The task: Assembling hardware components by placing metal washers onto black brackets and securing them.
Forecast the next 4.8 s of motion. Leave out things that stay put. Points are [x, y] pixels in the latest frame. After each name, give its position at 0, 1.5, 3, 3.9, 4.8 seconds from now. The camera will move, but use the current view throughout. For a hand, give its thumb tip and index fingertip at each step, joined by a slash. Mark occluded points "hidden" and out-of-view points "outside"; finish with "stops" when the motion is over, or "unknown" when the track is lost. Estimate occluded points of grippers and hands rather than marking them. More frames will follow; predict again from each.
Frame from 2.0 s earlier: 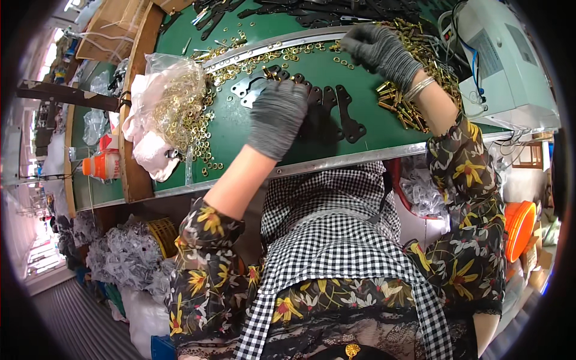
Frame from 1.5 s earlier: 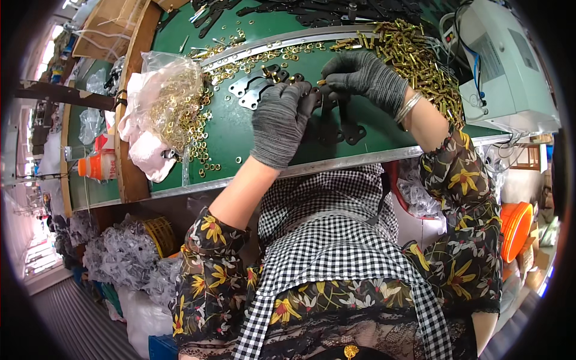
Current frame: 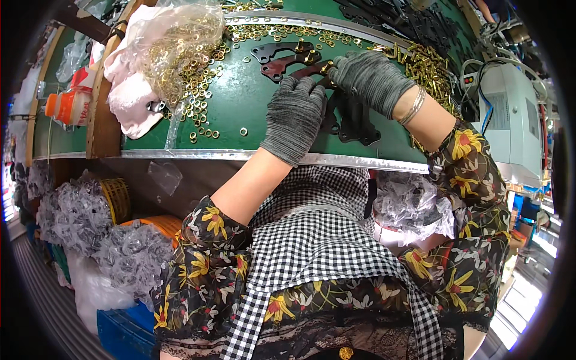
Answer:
brass threaded stud: hidden hidden [405, 69] [382, 65] [333, 74]
left hand: [320, 98]/[321, 88] [323, 97]/[321, 88] [217, 74]/[210, 69] [337, 99]/[345, 89] [329, 111]/[331, 102]
right hand: [349, 80]/[341, 74] [331, 79]/[343, 79] [405, 67]/[411, 64] [388, 66]/[388, 61] [349, 102]/[346, 85]

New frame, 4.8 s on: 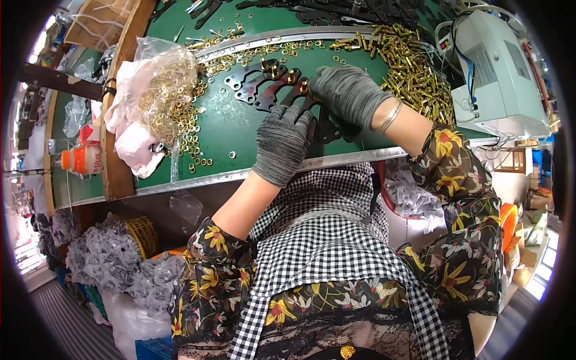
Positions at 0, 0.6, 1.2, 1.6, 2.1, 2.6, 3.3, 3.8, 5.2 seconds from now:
brass threaded stud: [304, 86] [299, 94] [297, 90] [301, 89] [308, 93] [316, 98] stops
brass threaded stud: hidden hidden hidden hidden hidden hidden [382, 47] [364, 93] [331, 101]
left hand: [309, 123]/[308, 114] [302, 129]/[300, 126] [300, 124]/[299, 120] [302, 124]/[302, 121] [302, 133]/[295, 127] [278, 124]/[276, 115] [227, 91]/[219, 85] [221, 91]/[218, 86] [335, 141]/[332, 127]
right hand: [327, 109]/[321, 92] [316, 113]/[313, 105] [307, 104]/[310, 98] [312, 106]/[314, 98] [296, 108]/[298, 98] [394, 67]/[391, 59] [388, 50]/[384, 40] [364, 85]/[362, 79] [338, 100]/[333, 87]

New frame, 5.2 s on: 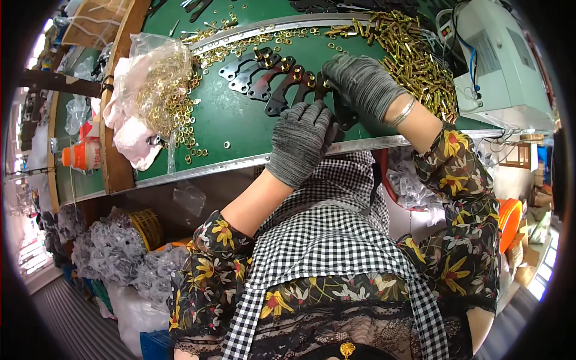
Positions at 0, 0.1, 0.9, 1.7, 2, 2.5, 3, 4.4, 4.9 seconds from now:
brass threaded stud: [327, 84] [327, 83] [328, 83] [327, 82] [325, 75] [326, 70] [331, 74] [326, 86] [326, 86]
right hand: [333, 82]/[329, 70] [343, 90]/[332, 78] [335, 85]/[331, 78] [331, 83]/[340, 76] [325, 83]/[340, 82] [332, 82]/[349, 82] [315, 64]/[327, 51] [329, 81]/[330, 78] [337, 86]/[329, 75]

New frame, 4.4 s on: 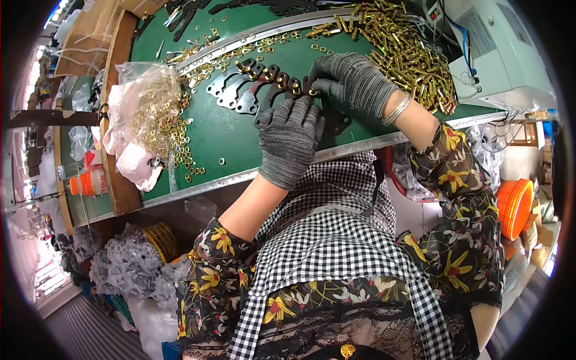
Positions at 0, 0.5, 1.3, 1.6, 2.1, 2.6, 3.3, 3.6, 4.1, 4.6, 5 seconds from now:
left hand: [316, 120]/[312, 107] [326, 121]/[316, 107] [326, 119]/[319, 108] [328, 120]/[321, 107] [328, 120]/[322, 108] [329, 121]/[323, 108] [331, 118]/[324, 108] [331, 119]/[324, 109] [329, 118]/[327, 107] [327, 121]/[324, 107] [304, 125]/[299, 111]
right hand: [315, 85]/[316, 81] [324, 89]/[315, 79] [319, 84]/[319, 76] [320, 82]/[319, 76] [318, 85]/[324, 74] [320, 85]/[329, 73] [322, 83]/[339, 78] [316, 85]/[337, 82] [326, 82]/[336, 75] [324, 80]/[335, 72] [317, 82]/[337, 77]

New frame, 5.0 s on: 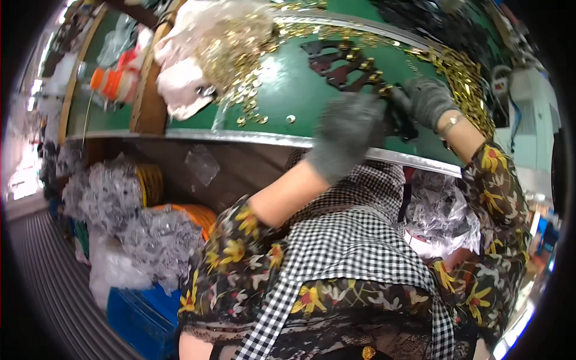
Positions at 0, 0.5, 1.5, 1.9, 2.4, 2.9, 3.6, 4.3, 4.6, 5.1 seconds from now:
brass threaded stud: hidden [446, 75] [455, 80] [422, 95] [410, 94] [409, 96] [404, 94] stops
small brass washer: [291, 119] [270, 112] hidden hidden hidden hidden hidden hidden hidden hidden
left hand: [375, 123]/[376, 109] [274, 120]/[274, 112] [396, 108]/[411, 96] [402, 143]/[407, 124] [403, 143]/[404, 125] stops
right hand: [393, 91]/[407, 94] [434, 77]/[439, 73] [435, 77]/[436, 71] [408, 94]/[408, 86] [409, 98]/[405, 90] [407, 99]/[413, 91] [401, 85]/[414, 99] [410, 100]/[415, 92] [419, 99]/[408, 91] [406, 98]/[421, 104]

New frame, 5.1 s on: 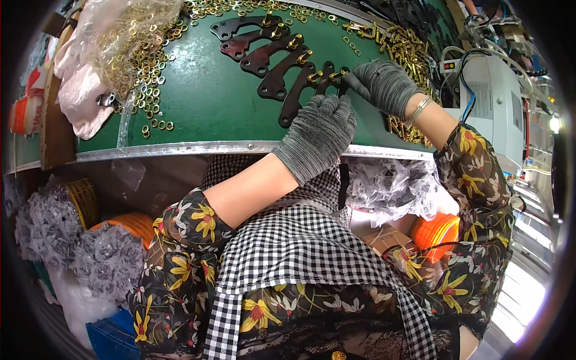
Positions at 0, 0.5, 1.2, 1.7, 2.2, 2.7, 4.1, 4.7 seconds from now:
brass threaded stud: [347, 78] [346, 80] [350, 81] [358, 79] stops
pneumatic screwdriver: hidden hidden hidden outside outside [438, 2] [433, 38] [407, 34]
left hand: [348, 130]/[347, 112] [346, 129]/[346, 112] [347, 129]/[347, 113] [344, 129]/[345, 113] [343, 144]/[345, 115] [340, 132]/[345, 105] [336, 140]/[334, 107] [332, 137]/[326, 106]
right hand: [348, 80]/[364, 86] [342, 77]/[360, 95] [354, 86]/[356, 78] [347, 81]/[361, 81] outside outside outside [394, 12]/[390, 5]

